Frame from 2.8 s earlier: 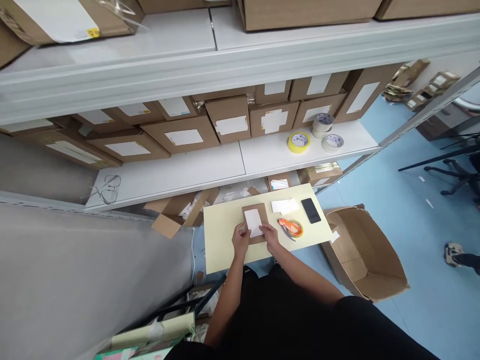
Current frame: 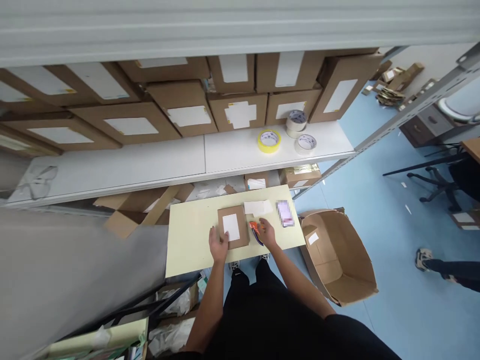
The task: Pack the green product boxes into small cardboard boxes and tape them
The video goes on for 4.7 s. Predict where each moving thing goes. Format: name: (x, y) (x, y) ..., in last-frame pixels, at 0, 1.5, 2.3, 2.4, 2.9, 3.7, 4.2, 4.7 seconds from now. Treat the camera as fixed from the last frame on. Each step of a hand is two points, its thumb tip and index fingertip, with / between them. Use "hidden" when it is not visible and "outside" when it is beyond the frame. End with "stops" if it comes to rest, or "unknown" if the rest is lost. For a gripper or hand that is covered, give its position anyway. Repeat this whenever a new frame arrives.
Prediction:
small cardboard box with white label: (233, 226) (317, 219) (312, 227) stops
orange tape dispenser: (257, 232) (257, 232) (257, 232) (257, 232) (257, 232) (260, 230) (240, 218) (248, 224)
left hand: (225, 232)/(213, 226) (324, 216)/(316, 207) (268, 207)/(269, 199) (248, 209)/(249, 200) (207, 226)/(207, 218) (234, 242)/(233, 235) (201, 219)/(208, 209) (237, 243)/(242, 229)
right hand: (259, 225)/(258, 220) (357, 234)/(363, 228) (293, 209)/(293, 199) (272, 211)/(272, 201) (245, 226)/(245, 216) (255, 236)/(258, 233) (235, 237)/(240, 225) (248, 235)/(251, 232)

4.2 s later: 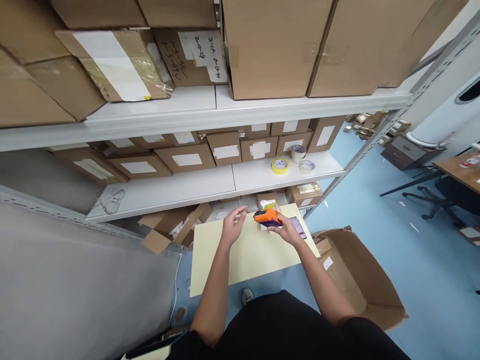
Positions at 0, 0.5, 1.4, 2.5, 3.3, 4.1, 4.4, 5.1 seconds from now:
orange tape dispenser: (269, 216) (281, 209) (285, 202) (262, 176) stops
left hand: (246, 212)/(247, 207) (280, 213)/(280, 208) (285, 192)/(285, 198) (247, 206)/(235, 189) (245, 195)/(239, 186) (244, 202)/(239, 192) (212, 212)/(204, 202) (94, 310)/(73, 306)
right hand: (268, 228)/(269, 222) (282, 215)/(283, 216) (290, 212)/(286, 200) (267, 182)/(267, 174) (266, 178)/(265, 169) (272, 196)/(268, 188) (242, 199)/(239, 189) (141, 260)/(136, 247)

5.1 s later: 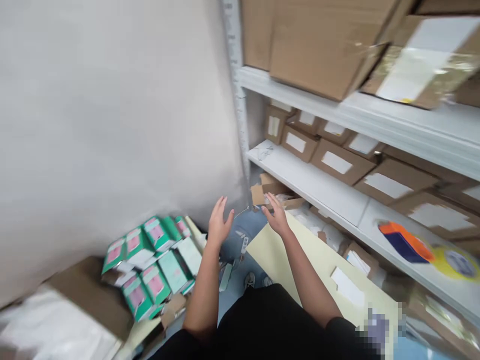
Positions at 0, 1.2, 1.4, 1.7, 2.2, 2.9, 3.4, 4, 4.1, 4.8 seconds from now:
green product box: (115, 255) (115, 255) (108, 266) (100, 270) (77, 275) (242, 222) (315, 253) (305, 258) (302, 255) (297, 251)
right hand: (263, 208)/(265, 195) (116, 265)/(121, 259) (115, 264)/(118, 259) (99, 275)/(108, 265) (87, 277)/(96, 264) (248, 238)/(246, 229) (314, 265)/(310, 259) (305, 269)/(308, 260) (301, 265)/(307, 252) (305, 252)/(315, 250)

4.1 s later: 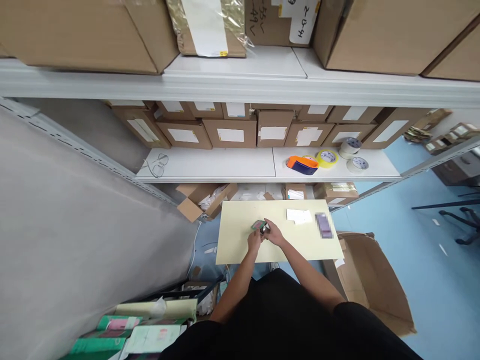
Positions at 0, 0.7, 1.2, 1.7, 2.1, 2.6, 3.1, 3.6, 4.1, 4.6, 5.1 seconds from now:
left hand: (258, 226)/(263, 233) (254, 224)/(257, 218) (251, 223)/(247, 212) (262, 231)/(260, 216) (259, 231)/(258, 216) (259, 233)/(258, 217) (260, 233)/(258, 217) (263, 222)/(254, 197) (259, 200)/(258, 186) (265, 197)/(250, 169) (263, 199)/(251, 172)
right hand: (265, 234)/(263, 220) (261, 222)/(267, 214) (263, 221)/(263, 225) (269, 222)/(273, 221) (266, 225)/(265, 220) (258, 230)/(262, 222) (265, 198)/(272, 192) (263, 200)/(269, 195) (254, 222)/(260, 198) (256, 222)/(278, 191) (254, 224)/(276, 192)

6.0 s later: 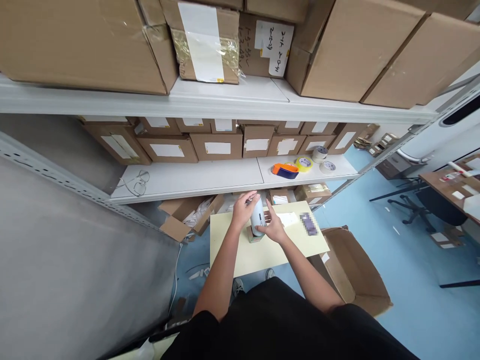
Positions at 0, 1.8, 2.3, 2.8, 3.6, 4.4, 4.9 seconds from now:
orange tape dispenser: (285, 170) (285, 170) (285, 170) (285, 170) (281, 169) (288, 221) (303, 240)
green product box: (255, 234) (256, 231) (223, 224) (227, 224) stops
left hand: (258, 196)/(257, 192) (254, 232)/(250, 226) (223, 222)/(219, 218) unknown
right hand: (256, 228)/(266, 201) (258, 229)/(260, 231) (223, 222)/(225, 223) (254, 217)/(253, 217) (283, 175)/(283, 170) (294, 227)/(292, 224) (304, 244)/(307, 242)

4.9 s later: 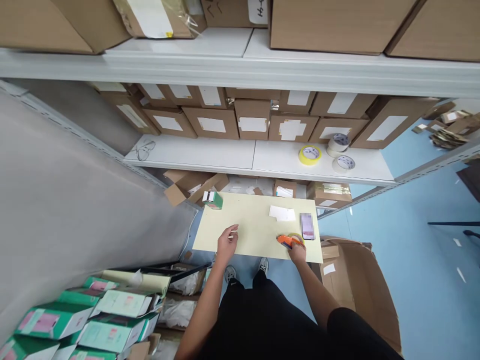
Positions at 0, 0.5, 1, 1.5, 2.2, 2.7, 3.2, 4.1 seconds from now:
left hand: (236, 233)/(237, 226) (204, 267)/(207, 255) outside outside outside outside outside unknown
right hand: (287, 245)/(290, 245) (256, 242)/(261, 232) (142, 331)/(150, 303) outside outside outside outside outside

